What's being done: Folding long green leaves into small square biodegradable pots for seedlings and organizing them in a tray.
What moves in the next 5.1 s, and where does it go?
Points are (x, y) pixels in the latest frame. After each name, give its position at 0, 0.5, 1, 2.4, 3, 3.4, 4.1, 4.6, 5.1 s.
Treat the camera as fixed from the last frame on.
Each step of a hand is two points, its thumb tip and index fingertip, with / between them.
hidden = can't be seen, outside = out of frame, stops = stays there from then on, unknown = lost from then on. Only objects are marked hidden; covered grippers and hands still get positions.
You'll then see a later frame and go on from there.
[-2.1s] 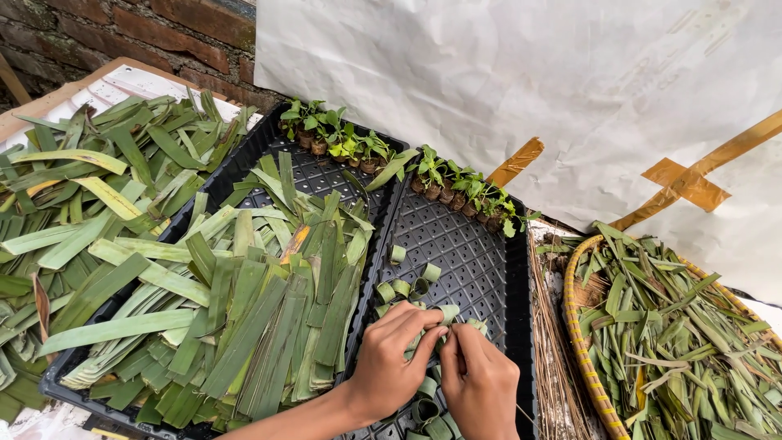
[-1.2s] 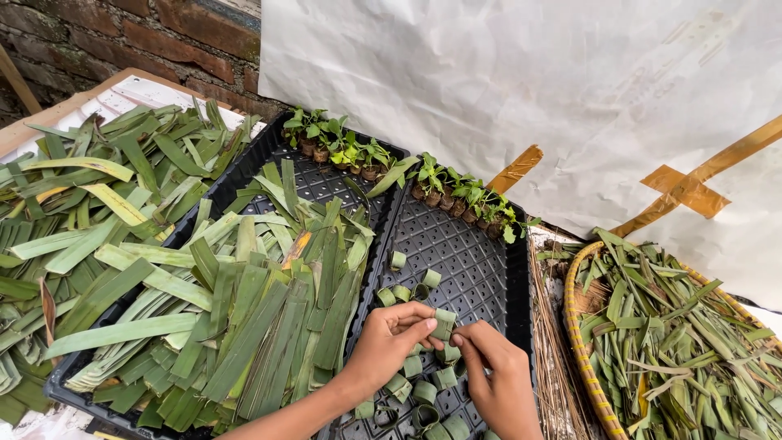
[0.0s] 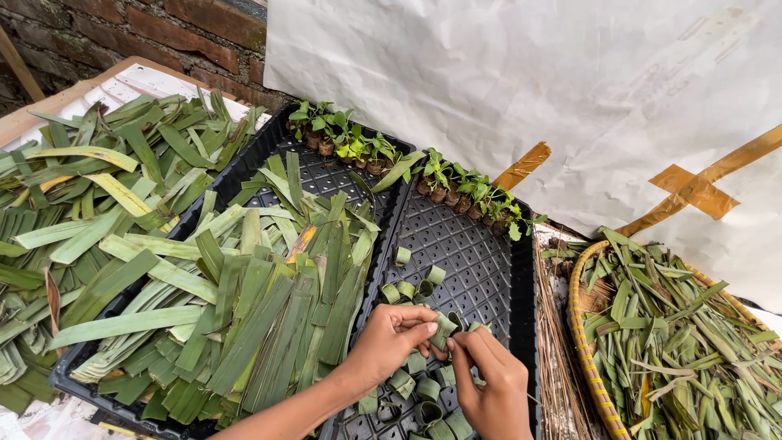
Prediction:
small rolled green leaf ring: (444, 330) (443, 329) (450, 332) (425, 319) (419, 323) (434, 329) hidden hidden hidden
thin wooden pinning stick: (533, 398) (529, 405) (532, 411) hidden (535, 383) (536, 390) (530, 375) stops
left hand: (438, 328)/(446, 325) (439, 329)/(445, 321) (444, 331)/(453, 329) (437, 315)/(436, 314) (428, 323)/(431, 320) (422, 327)/(438, 322) (429, 329)/(428, 337) (436, 324)/(438, 332) (396, 378)/(411, 382)
right hand: (452, 343)/(449, 352) (453, 342)/(452, 354) (458, 340)/(457, 353) (464, 351)/(459, 349) (460, 347)/(457, 349) (437, 361)/(440, 355) (437, 357)/(443, 344) (443, 356)/(441, 342) (434, 353)/(437, 338)

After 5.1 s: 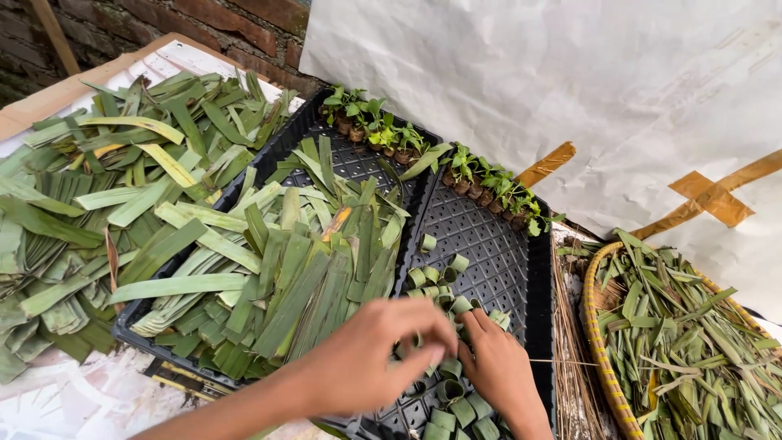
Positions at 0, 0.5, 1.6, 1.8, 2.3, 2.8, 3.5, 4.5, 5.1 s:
green leaf strip: hidden hidden (321, 309) (328, 308) (416, 343) (464, 334) (377, 325) hidden hidden
left hand: (440, 355)/(453, 359) outside (307, 396)/(309, 375) (311, 367)/(317, 361) (409, 346)/(411, 341) (463, 333)/(460, 339) (369, 320)/(386, 309) (328, 340)/(338, 334) (333, 367)/(331, 353)
right hand: (456, 340)/(458, 326) (369, 312)/(372, 301) (329, 313)/(332, 279) (345, 304)/(342, 276) (454, 322)/(447, 317) (485, 338)/(480, 322) (388, 322)/(395, 306) (332, 301)/(340, 284) (340, 293)/(347, 280)

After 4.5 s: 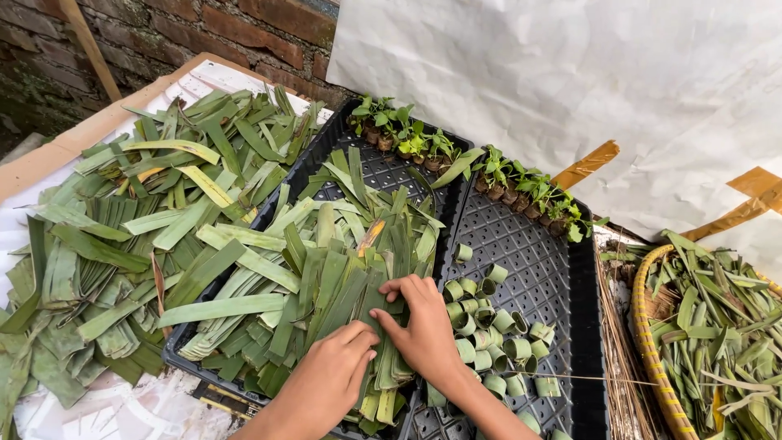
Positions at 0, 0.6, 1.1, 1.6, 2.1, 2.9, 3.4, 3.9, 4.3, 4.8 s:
green leaf strip for a ring: hidden (371, 312) (376, 310) (425, 318) (506, 350) (530, 337) (535, 337) (536, 337) (554, 345) (555, 355)
left hand: (373, 352)/(381, 345) (376, 378)/(374, 363) (381, 379)/(379, 356) (402, 349)/(405, 350) (497, 348)/(499, 335) (510, 340)/(509, 359) (521, 332)/(536, 340) (528, 336)/(544, 330) (528, 339)/(555, 332) (537, 340)/(553, 346)
right hand: (374, 311)/(382, 294) (383, 303)/(389, 290) (389, 295)/(389, 295) (466, 297)/(466, 297) (518, 373)/(519, 360) (541, 352)/(545, 331) (536, 360)/(542, 348) (539, 355)/(554, 348) (555, 352)/(561, 367) (552, 354)/(552, 363)

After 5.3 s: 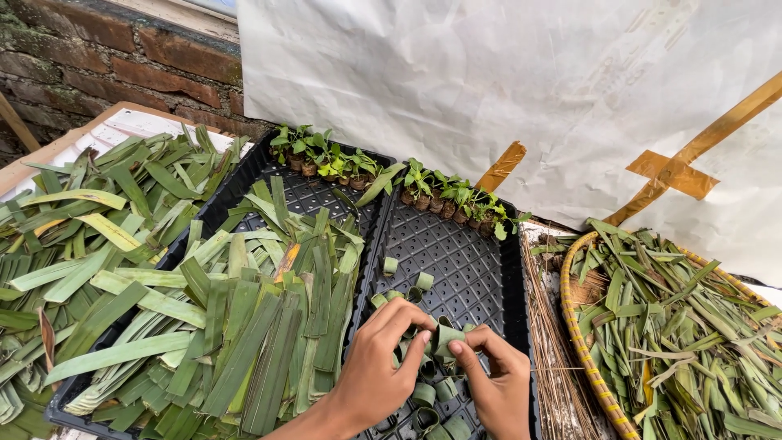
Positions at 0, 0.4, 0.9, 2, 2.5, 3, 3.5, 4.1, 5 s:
thin wooden pinning stick: (550, 368) (550, 368) (550, 368) (534, 413) (537, 404) (524, 398) (525, 403) (525, 408) hidden
green leaf strip for a ring: (448, 341) (448, 338) (426, 323) (428, 324) (426, 321) (430, 320) (427, 330) (425, 333) (421, 327)
left hand: (425, 332)/(431, 332) (445, 348)/(444, 346) (421, 328)/(427, 324) (423, 331)/(426, 329) (421, 334)/(420, 329) (422, 334)/(422, 330) (423, 326)/(427, 331) (420, 332)/(422, 339) (423, 333)/(415, 339)
right hand: (455, 342)/(454, 356) (451, 343)/(451, 358) (461, 388)/(465, 376) (437, 347)/(434, 356) (438, 341)/(433, 354) (434, 338)/(427, 343) (445, 343)/(443, 358) (435, 343)/(434, 356) (443, 342)/(436, 344)

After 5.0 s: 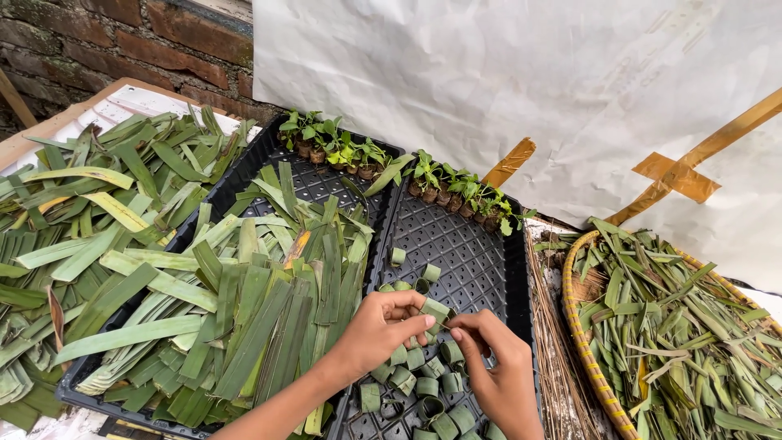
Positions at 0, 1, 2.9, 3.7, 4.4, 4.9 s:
dark green leaf strip: hidden hidden hidden (298, 326) (322, 319) (400, 330)
left hand: (435, 321)/(427, 327) (429, 315)/(429, 322) outside (288, 377)/(289, 364) (311, 325)/(316, 314) (398, 319)/(405, 312)
right hand: (456, 330)/(449, 332) (432, 358)/(429, 359) (431, 341)/(444, 353) (314, 306)/(319, 303) (345, 295)/(340, 298) (417, 343)/(414, 336)

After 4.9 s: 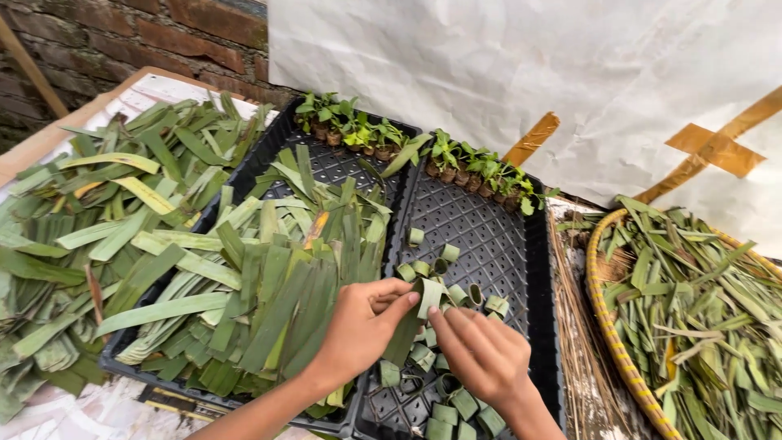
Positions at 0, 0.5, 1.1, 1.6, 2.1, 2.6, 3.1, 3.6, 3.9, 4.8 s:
dark green leaf strip: (418, 308) (458, 308) (462, 317) (451, 307) (465, 314) (485, 309) (475, 311) (474, 307) (461, 302) (422, 271)
left hand: (417, 297)/(423, 291) (457, 312)/(461, 290) (456, 316)/(464, 322) (446, 301)/(459, 294) (455, 313)/(469, 304) (476, 330)/(478, 310) (467, 319)/(466, 314) (467, 316)/(464, 318) (457, 309)/(458, 311) (421, 277)/(423, 279)
right hand: (436, 320)/(432, 314) (464, 322)/(462, 316) (474, 322)/(480, 307) (445, 346)/(455, 312) (471, 327)/(475, 333) (490, 322)/(492, 332) (480, 321)/(481, 332) (482, 318)/(476, 331) (467, 328)/(478, 322) (484, 322)/(473, 316)

